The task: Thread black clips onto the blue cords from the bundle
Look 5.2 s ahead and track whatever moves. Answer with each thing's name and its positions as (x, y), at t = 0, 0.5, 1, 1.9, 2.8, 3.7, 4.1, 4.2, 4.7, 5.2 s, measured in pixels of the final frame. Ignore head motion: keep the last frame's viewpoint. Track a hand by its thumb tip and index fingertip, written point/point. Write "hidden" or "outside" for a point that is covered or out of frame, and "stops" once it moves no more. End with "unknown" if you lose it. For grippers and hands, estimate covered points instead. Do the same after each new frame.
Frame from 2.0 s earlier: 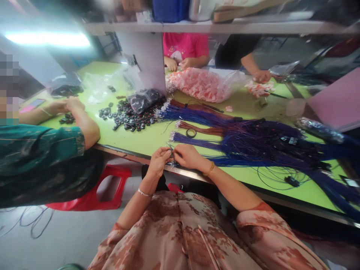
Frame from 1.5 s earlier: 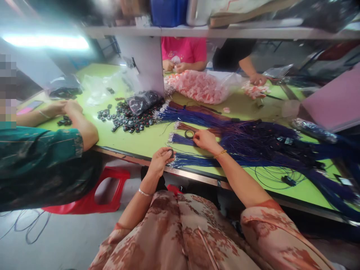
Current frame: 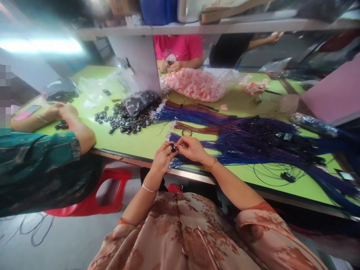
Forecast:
small black clip: (173, 148) (173, 148) (174, 147) (178, 144) (179, 145) (179, 146) (180, 143) (181, 144) (182, 145) (183, 146)
purple cord: (211, 149) (212, 150) (213, 149) (208, 147) (207, 149) (203, 146) hidden hidden hidden hidden
reddish-brown cord: hidden hidden hidden (199, 130) (198, 130) (203, 127) (211, 133) (211, 135) (213, 140) (214, 142)
left hand: (173, 145)/(172, 143) (173, 145)/(173, 143) (175, 144)/(173, 143) (179, 142)/(177, 141) (181, 143)/(178, 142) (180, 143)/(178, 142) (180, 141)/(179, 139) (180, 141)/(180, 139) (181, 143)/(180, 141) (182, 144)/(182, 143)
right hand: (178, 147)/(178, 146) (179, 149)/(178, 149) (178, 148)/(178, 148) (194, 127)/(195, 128) (195, 129)/(195, 129) (180, 125)/(180, 127) (186, 138)/(186, 140) (186, 141)/(186, 143) (187, 144)/(186, 145) (186, 146)/(185, 146)

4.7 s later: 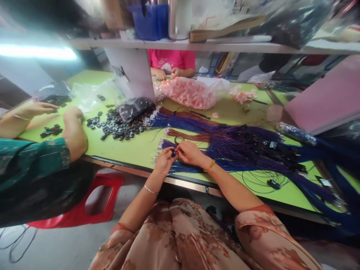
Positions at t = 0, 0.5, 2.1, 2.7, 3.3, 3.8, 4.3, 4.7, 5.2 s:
small black clip: hidden hidden hidden hidden hidden hidden hidden (144, 145) (159, 150)
right hand: (178, 152)/(178, 152) (178, 153)/(177, 154) (185, 152)/(183, 147) (259, 145)/(268, 143) (172, 157)/(173, 158) (170, 156)/(170, 157) (163, 146)/(164, 146) (164, 149)/(165, 150) (166, 155)/(167, 156)

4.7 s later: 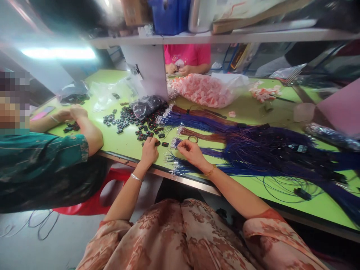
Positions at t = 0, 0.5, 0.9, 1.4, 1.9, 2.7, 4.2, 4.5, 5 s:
small black clip: (157, 143) (172, 149) (173, 153) (172, 153) (173, 154) (173, 158) (177, 155) (177, 155) (180, 155)
blue cord: (214, 159) (217, 164) (217, 163) (216, 164) (217, 165) (217, 167) hidden hidden hidden
left hand: (156, 147)/(160, 143) (172, 154)/(172, 146) (175, 156)/(175, 149) (171, 151)/(171, 144) (173, 152)/(173, 147) (175, 156)/(173, 152) (176, 154)/(175, 149) (176, 154)/(175, 150) (180, 155)/(177, 151)
right hand: (178, 148)/(179, 149) (180, 154)/(181, 155) (180, 152)/(181, 153) (180, 153)/(181, 154) (179, 156)/(180, 157) (176, 158)/(176, 161) (183, 155)/(186, 157) stops

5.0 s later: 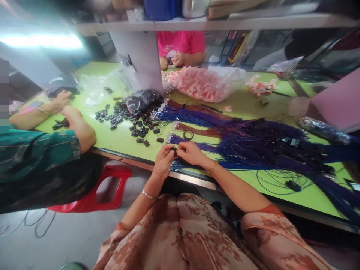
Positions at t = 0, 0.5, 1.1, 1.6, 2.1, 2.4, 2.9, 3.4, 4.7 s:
small black clip: (174, 151) (177, 150) (176, 149) (176, 147) (181, 144) (181, 144) (181, 145) (182, 146) hidden
purple cord: (211, 151) (214, 150) (206, 150) (202, 150) hidden hidden hidden hidden hidden
reddish-brown cord: hidden hidden (203, 133) (205, 133) (212, 137) (211, 138) (211, 138) (210, 140) hidden
left hand: (175, 151)/(172, 147) (178, 149)/(174, 146) (176, 147)/(174, 145) (175, 145)/(174, 143) (179, 142)/(178, 139) (179, 142)/(178, 139) (182, 143)/(180, 140) (183, 143)/(180, 141) (160, 139)/(157, 137)
right hand: (178, 151)/(182, 155) (182, 145)/(182, 148) (197, 127)/(197, 128) (182, 133)/(182, 135) (186, 143)/(187, 143) (186, 142)/(186, 144) (185, 144)/(185, 145) (184, 143)/(186, 146) (189, 153)/(189, 155)

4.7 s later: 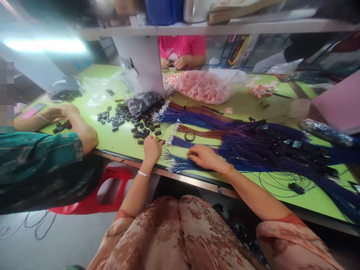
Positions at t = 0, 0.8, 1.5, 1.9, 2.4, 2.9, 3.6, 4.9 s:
small black clip: hidden (151, 139) (164, 149) (164, 149) (166, 150) (168, 152) (168, 153) (175, 148)
blue cord: (205, 164) (210, 160) (209, 159) (210, 160) (211, 162) (211, 163) (204, 162) (207, 155)
purple cord: hidden hidden hidden hidden hidden hidden (204, 148) (213, 143)
left hand: (162, 141)/(159, 138) (155, 142)/(152, 136) (164, 150)/(163, 143) (164, 149)/(164, 142) (165, 149)/(165, 145) (168, 152)/(165, 148) (169, 153)/(166, 151) (176, 147)/(174, 146)
right hand: (191, 155)/(191, 157) (179, 152)/(179, 153) (172, 148)/(174, 150) (172, 151)/(174, 153) (172, 152)/(175, 155) (171, 153)/(174, 157) (189, 144)/(190, 145) (187, 140)/(187, 142)

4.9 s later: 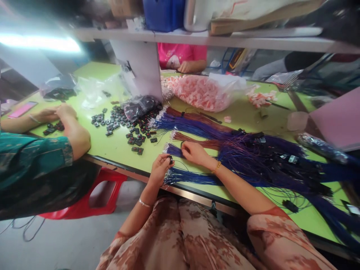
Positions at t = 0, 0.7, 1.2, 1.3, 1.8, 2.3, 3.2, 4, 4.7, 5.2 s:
small black clip: (170, 159) (168, 161) (170, 162) (170, 162) (172, 163) (174, 158) (176, 156) (178, 159) (179, 160) (178, 162)
purple cord: (209, 156) (208, 164) (208, 165) (208, 165) (209, 168) (204, 164) hidden hidden hidden hidden
reddish-brown cord: hidden hidden hidden hidden hidden (203, 144) (208, 151) (211, 157) (212, 159) (211, 160)
left hand: (171, 160)/(169, 157) (168, 158)/(168, 156) (170, 161)/(168, 156) (171, 162)/(168, 157) (174, 163)/(170, 159) (174, 157)/(172, 155) (175, 156)/(173, 154) (178, 158)/(175, 154) (180, 159)/(176, 156) (181, 160)/(176, 156)
right hand: (183, 151)/(183, 153) (173, 160)/(177, 164) (174, 162)/(177, 166) (174, 162)/(177, 166) (174, 165)/(176, 168) (195, 140)/(195, 140) (180, 152)/(181, 155) (182, 158)/(185, 162) (182, 160)/(182, 161) (182, 162)/(184, 164)

